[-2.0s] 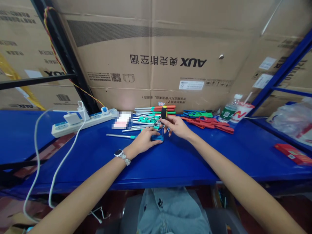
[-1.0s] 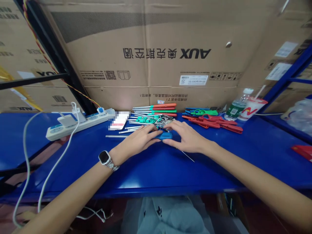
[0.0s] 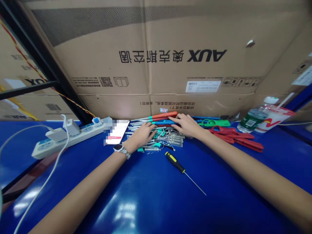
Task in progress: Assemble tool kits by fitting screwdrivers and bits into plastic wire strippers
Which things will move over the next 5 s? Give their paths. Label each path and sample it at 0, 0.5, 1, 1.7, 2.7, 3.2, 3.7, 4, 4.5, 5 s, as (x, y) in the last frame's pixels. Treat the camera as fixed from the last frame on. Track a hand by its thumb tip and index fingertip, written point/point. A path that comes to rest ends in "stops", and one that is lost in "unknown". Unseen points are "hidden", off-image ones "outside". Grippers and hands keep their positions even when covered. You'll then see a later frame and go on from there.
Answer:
black and yellow screwdriver: (182, 170) (182, 170) (182, 170) (182, 170) (182, 170) (182, 170) (182, 170) (182, 170) (179, 166) (200, 148)
blue-handled tool with metal tube: (156, 123) (157, 121) (156, 122) (157, 121) (156, 122) (157, 125) (160, 129) stops
left hand: (157, 131)/(157, 130) (155, 126)/(155, 129) (153, 126)/(154, 128) (154, 125)/(156, 128) (169, 134)/(166, 132) (166, 134)/(164, 132) (161, 129)/(160, 132) (161, 135)/(161, 137) (163, 149)/(163, 149) (180, 147)/(181, 143)
right hand: (172, 124)/(168, 118) (171, 123)/(170, 121) (174, 124)/(171, 122) (172, 124)/(171, 122) (171, 126)/(166, 123) (171, 129)/(169, 125) (174, 127)/(169, 126) (177, 140)/(175, 141) (176, 167)/(182, 167) (195, 143)/(200, 149)

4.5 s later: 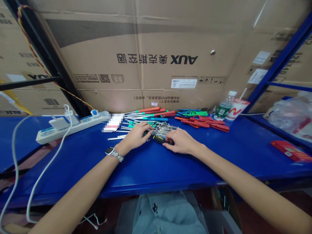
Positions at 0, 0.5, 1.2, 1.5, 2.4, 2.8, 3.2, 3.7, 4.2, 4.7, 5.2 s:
black and yellow screwdriver: (166, 142) (182, 129) (179, 133) stops
red plastic handle shell: hidden hidden (189, 120) (192, 121) (149, 141) (148, 147) (150, 148) (148, 147) (152, 148) stops
red plastic handle shell: hidden hidden (189, 118) (192, 119) (150, 138) (150, 143) (150, 138) (145, 133) (168, 118) (157, 116) (164, 115)
left hand: (153, 130)/(153, 132) (166, 128)/(168, 127) (180, 122)/(180, 121) (185, 122)/(187, 120) (142, 144)/(142, 138) (144, 150)/(143, 145) (142, 132)/(141, 139) (130, 128)/(130, 131) (141, 142)/(139, 146) (142, 123)/(144, 125) (149, 116)/(149, 116)
right hand: (164, 144)/(168, 144) (179, 127)/(183, 132) (193, 125)/(192, 124) (195, 125)/(194, 122) (157, 144)/(153, 137) (154, 144)/(152, 142) (158, 131)/(155, 132) (156, 150)/(157, 150) (168, 121)/(169, 123) (162, 119)/(160, 118) (165, 124)/(166, 124)

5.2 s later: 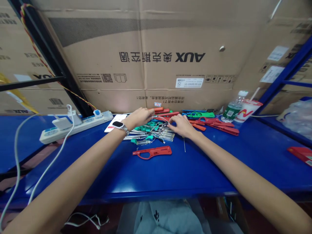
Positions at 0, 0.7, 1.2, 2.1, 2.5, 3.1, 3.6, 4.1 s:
red plastic handle shell: (168, 116) (161, 119) stops
metal tube with wired inner mechanism: (152, 117) (144, 137) (137, 146) (129, 155) stops
left hand: (152, 117)/(152, 117) (143, 139)/(143, 139) (138, 148)/(134, 153) (150, 153)/(151, 152) (153, 150)/(153, 152) (151, 154)/(153, 154) (150, 152)/(150, 155) (151, 153)/(148, 157)
right hand: (168, 125)/(169, 125) (158, 140)/(157, 141) (156, 149)/(154, 148) (156, 149)/(153, 147) (159, 147)/(155, 143) (159, 156)/(158, 154) (158, 157)/(157, 154) (159, 161)/(156, 154)

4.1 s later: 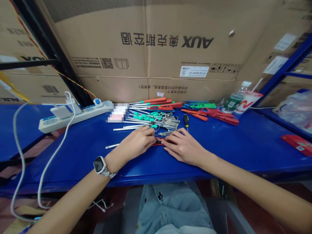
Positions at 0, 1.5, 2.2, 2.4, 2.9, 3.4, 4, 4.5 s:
red plastic handle shell: (158, 142) (160, 135) (160, 135) (160, 133) (156, 139) stops
metal tube with wired inner mechanism: (134, 142) (137, 144) (134, 147) (129, 152) (123, 147) (126, 140) stops
left hand: (156, 141)/(153, 145) (154, 138)/(152, 142) (156, 140)/(153, 144) (158, 143)/(156, 140) (153, 142)/(152, 146) (151, 140)/(151, 144) (151, 140)/(155, 141) (154, 136)/(153, 132)
right hand: (164, 148)/(161, 142) (163, 145)/(160, 135) (163, 146)/(159, 135) (162, 146)/(159, 135) (159, 132)/(156, 132) (161, 136)/(159, 135) (162, 136)/(155, 133) (157, 136)/(157, 135)

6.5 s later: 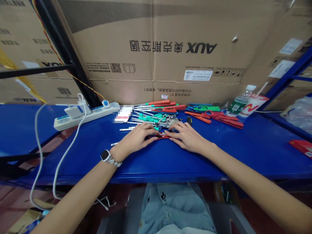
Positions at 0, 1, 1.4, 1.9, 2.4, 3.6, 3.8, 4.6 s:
red plastic handle shell: (162, 136) (157, 138) (156, 138) (156, 138) (156, 138) (158, 138) (158, 139) (162, 136)
metal tube with wired inner mechanism: (136, 139) (134, 139) (135, 138) (135, 138) (136, 136) (137, 135) (137, 135) (142, 132)
left hand: (157, 138)/(160, 135) (153, 136)/(155, 138) (152, 134)/(153, 139) (148, 139)/(151, 138) (148, 137)/(150, 139) (150, 135)/(151, 138) (148, 138)/(151, 139) (149, 130)/(155, 129)
right hand: (170, 138)/(163, 134) (160, 133)/(159, 136) (158, 135)/(157, 136) (156, 137)/(157, 137) (157, 137)/(159, 140) (159, 136)/(159, 140) (163, 139)/(159, 140) (164, 136)/(161, 134)

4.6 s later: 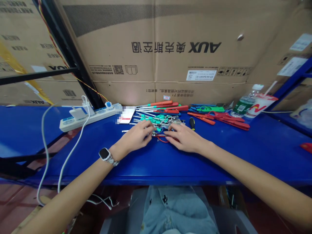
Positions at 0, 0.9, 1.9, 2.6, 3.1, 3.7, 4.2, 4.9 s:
small green plastic trigger: hidden (163, 128) (165, 135) (164, 137) (165, 137) stops
left hand: (152, 132)/(157, 131) (160, 128)/(159, 129) (163, 134)/(162, 134) (163, 135)/(162, 136) (162, 135)/(162, 137) (163, 139)/(164, 136) (163, 138)/(163, 142) (161, 138)/(161, 140)
right hand: (166, 138)/(163, 136) (166, 131)/(162, 125) (174, 134)/(170, 132) (172, 136)/(172, 134) (172, 136)/(172, 135) (167, 137)/(166, 137) (166, 135)/(166, 136) (167, 135)/(166, 135)

